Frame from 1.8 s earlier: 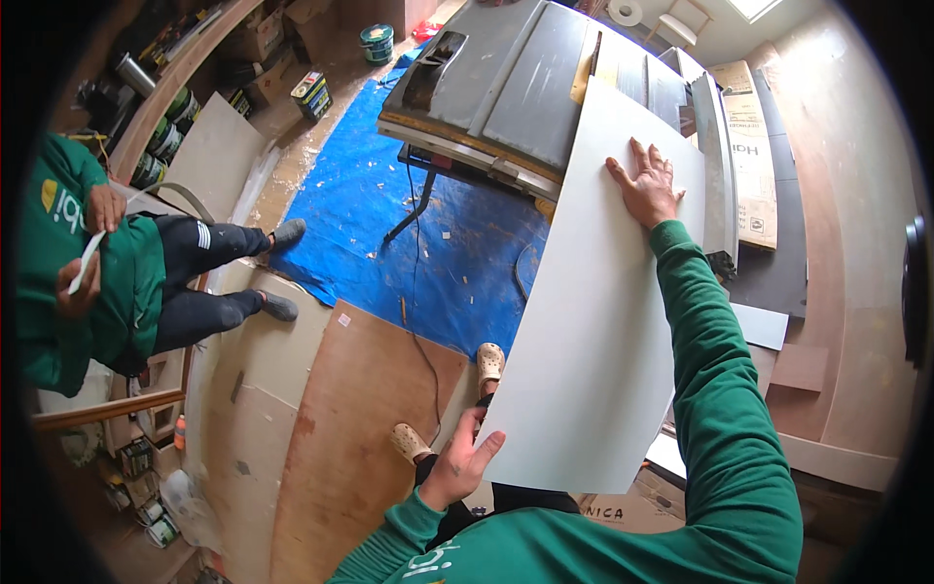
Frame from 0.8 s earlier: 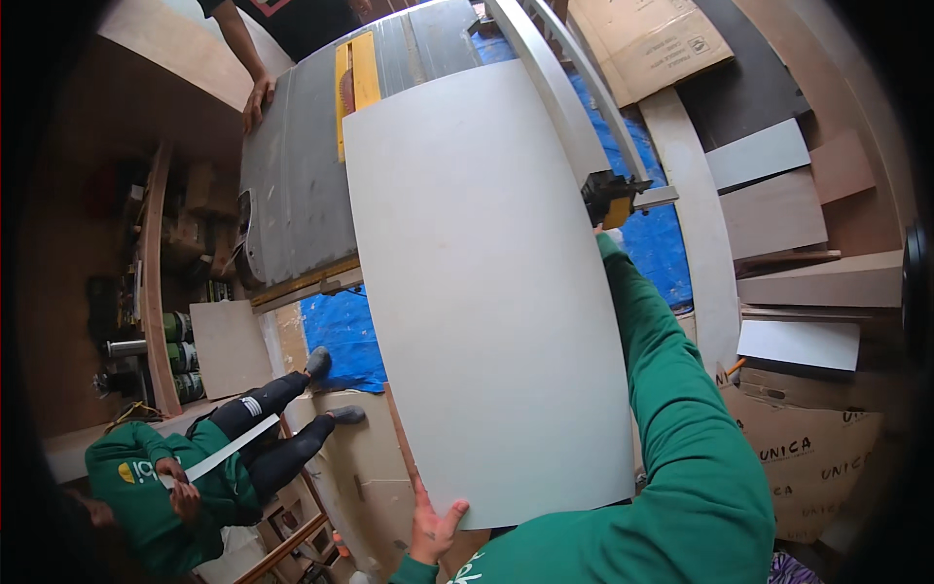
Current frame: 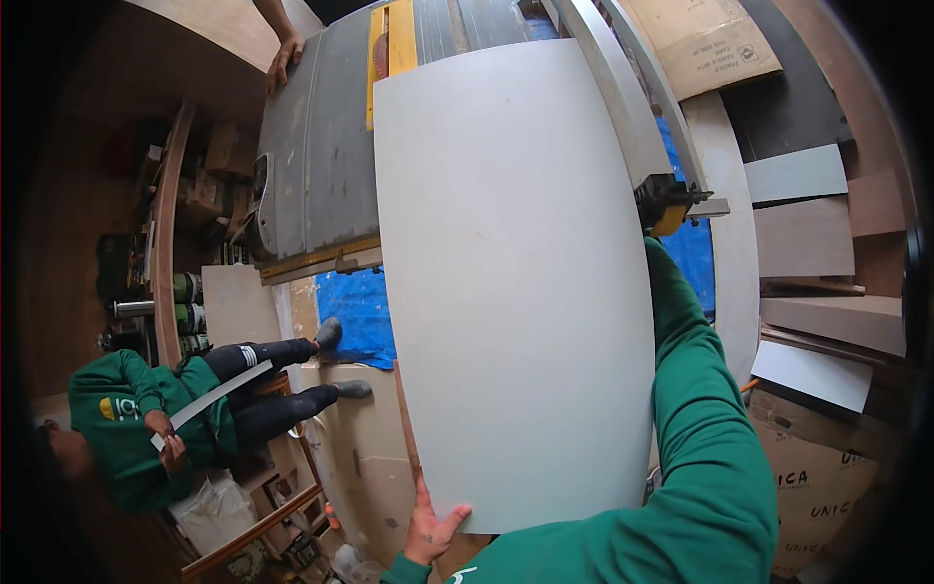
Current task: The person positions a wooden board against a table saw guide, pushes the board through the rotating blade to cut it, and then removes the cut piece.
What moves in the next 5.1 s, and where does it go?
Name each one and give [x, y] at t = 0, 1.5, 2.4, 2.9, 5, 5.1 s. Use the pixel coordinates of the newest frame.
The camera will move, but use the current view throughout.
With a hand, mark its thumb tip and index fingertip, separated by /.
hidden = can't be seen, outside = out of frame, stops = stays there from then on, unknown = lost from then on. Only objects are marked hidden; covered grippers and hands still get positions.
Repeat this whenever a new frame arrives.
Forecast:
left hand: [469, 508]/[429, 465] [469, 507]/[427, 464] [470, 507]/[429, 465] [469, 507]/[428, 464] [486, 517]/[454, 440] [482, 521]/[452, 440]
right hand: [611, 208]/[620, 204] [596, 277]/[601, 273] [595, 287]/[599, 284] [605, 237]/[611, 237] [493, 96]/[506, 52] [492, 94]/[506, 54]

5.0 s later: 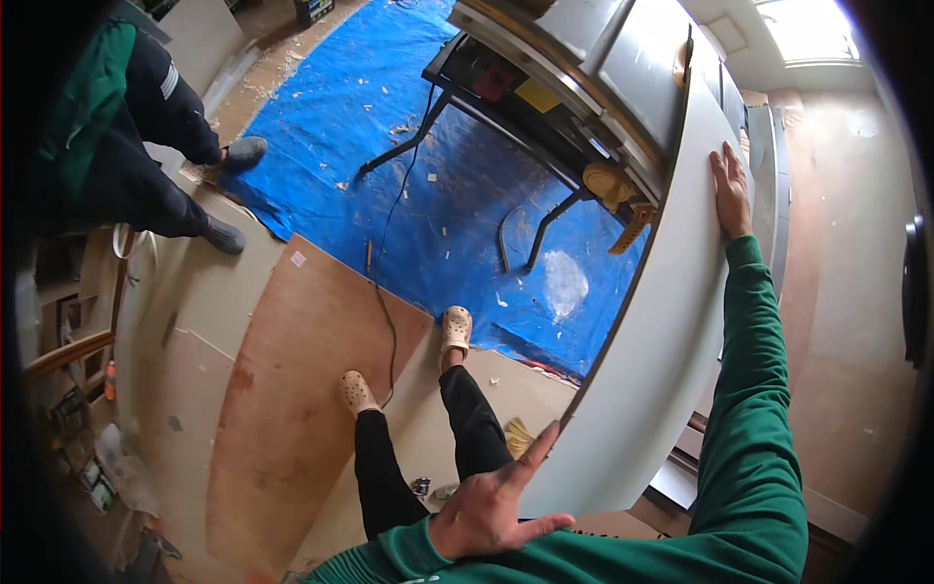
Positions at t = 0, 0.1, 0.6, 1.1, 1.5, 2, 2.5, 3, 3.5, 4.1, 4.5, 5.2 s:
white laminated wooden board: [677, 295] [675, 292] [683, 292] [648, 290] [660, 306] [642, 282] [647, 261] [651, 241] [694, 199] [685, 164] [685, 144] [732, 116]
left hand: [570, 523]/[545, 420] [569, 528]/[545, 419] [547, 488]/[529, 404] [489, 97]/[490, 78] [518, 125]/[509, 112] [416, 301]/[419, 290] [306, 420]/[290, 401] [700, 436]/[718, 374] [691, 321]/[700, 260] [713, 273]/[716, 215] unknown
right hand: [711, 156]/[726, 141] [712, 154]/[724, 141] [712, 152]/[722, 140] [698, 170]/[700, 145] [708, 195]/[734, 186] [693, 157]/[718, 148] unknown

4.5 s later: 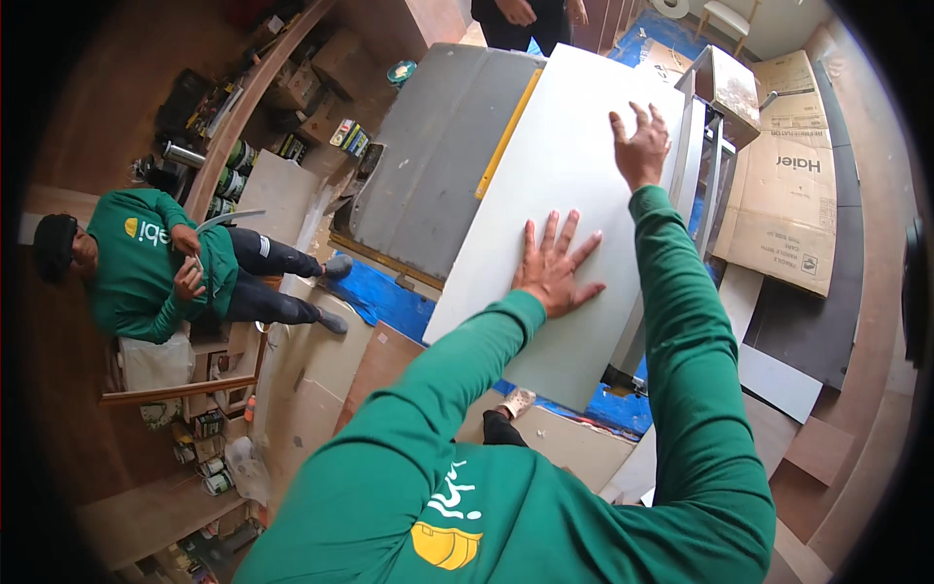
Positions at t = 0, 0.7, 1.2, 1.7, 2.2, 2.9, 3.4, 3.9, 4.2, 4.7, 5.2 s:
white laminated wooden board: [560, 216] [578, 171] [585, 145] [591, 128] [591, 115] [591, 96] [595, 94] [591, 82] [593, 77] stops
right hand: [610, 116]/[632, 104] [591, 332]/[607, 296] [582, 296]/[596, 243] unknown

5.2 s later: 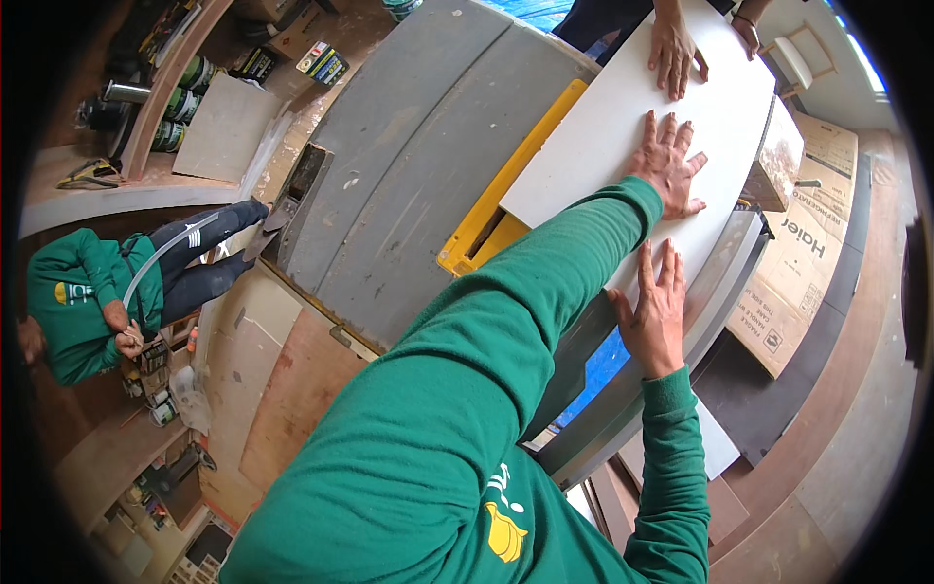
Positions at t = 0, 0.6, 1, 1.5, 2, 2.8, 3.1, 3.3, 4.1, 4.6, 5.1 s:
white laminated wooden board: [657, 108] [660, 106] [664, 102] [668, 97] [672, 92] [676, 84] [676, 80] [678, 84] [687, 99] [683, 98] [687, 106]

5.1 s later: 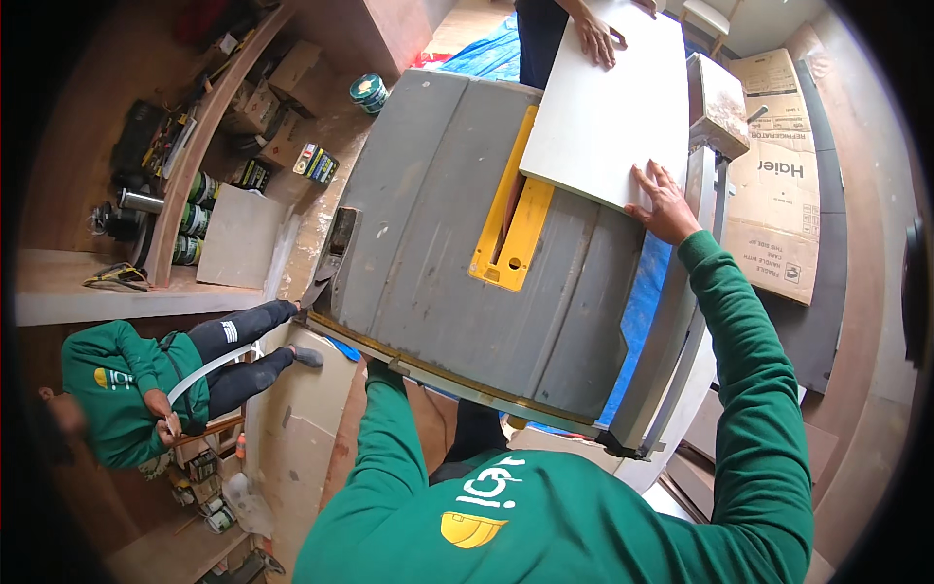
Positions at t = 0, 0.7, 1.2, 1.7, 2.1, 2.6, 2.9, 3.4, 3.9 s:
white laminated wooden board: [613, 92] [610, 89] [618, 89] [625, 74] hidden hidden hidden hidden [646, 83]
left hand: [361, 324]/[373, 315] [414, 401]/[408, 394] [422, 430]/[415, 422] [411, 453]/[404, 452] [395, 485]/[397, 484] [392, 476]/[393, 477] [396, 478]/[397, 478] [417, 487]/[419, 491] [376, 457]/[370, 449]
right hand: [629, 210]/[634, 165] [630, 212]/[634, 168] [637, 207]/[642, 165] [653, 177]/[646, 148] [513, 130]/[505, 89] [493, 122]/[484, 83] [500, 119]/[491, 79] [524, 117]/[515, 76] [618, 133]/[619, 89]

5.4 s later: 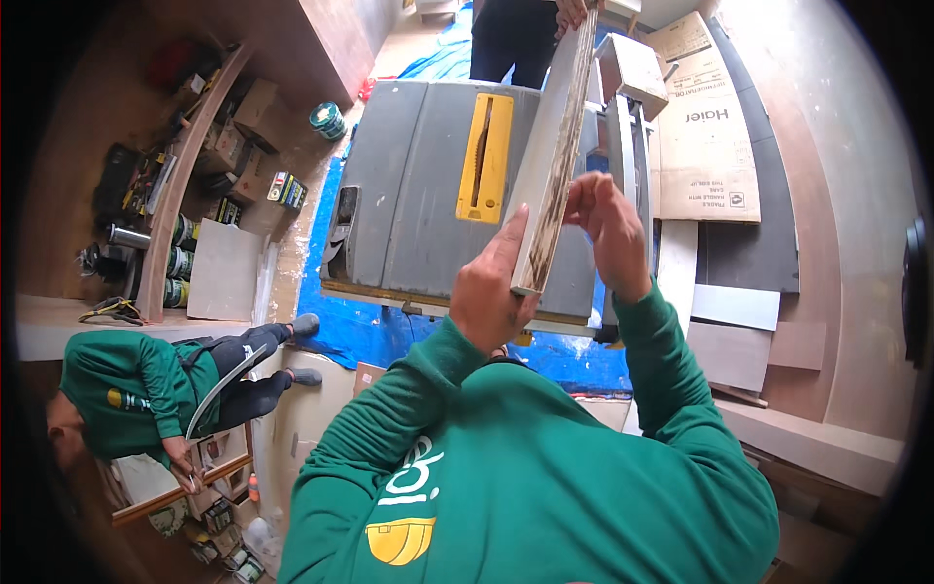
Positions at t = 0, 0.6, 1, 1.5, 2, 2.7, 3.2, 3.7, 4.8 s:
white laminated wooden board: [552, 139] [539, 165] [542, 158] [555, 140] hidden hidden hidden [576, 77] [556, 176]
left hand: [532, 269]/[519, 205] [525, 280]/[510, 220] [521, 281]/[509, 220] [526, 277]/[516, 215] [558, 244]/[537, 184] [551, 173]/[538, 157] [535, 167]/[526, 168] [515, 204]/[512, 166] [470, 298]/[470, 279]
right hand: [606, 177]/[570, 194] [547, 152]/[546, 195] [577, 156]/[565, 189] [571, 187]/[568, 218] [552, 183]/[556, 177] [523, 77]/[511, 77] [527, 55]/[511, 50] [497, 88]/[485, 77] [485, 110]/[475, 104]

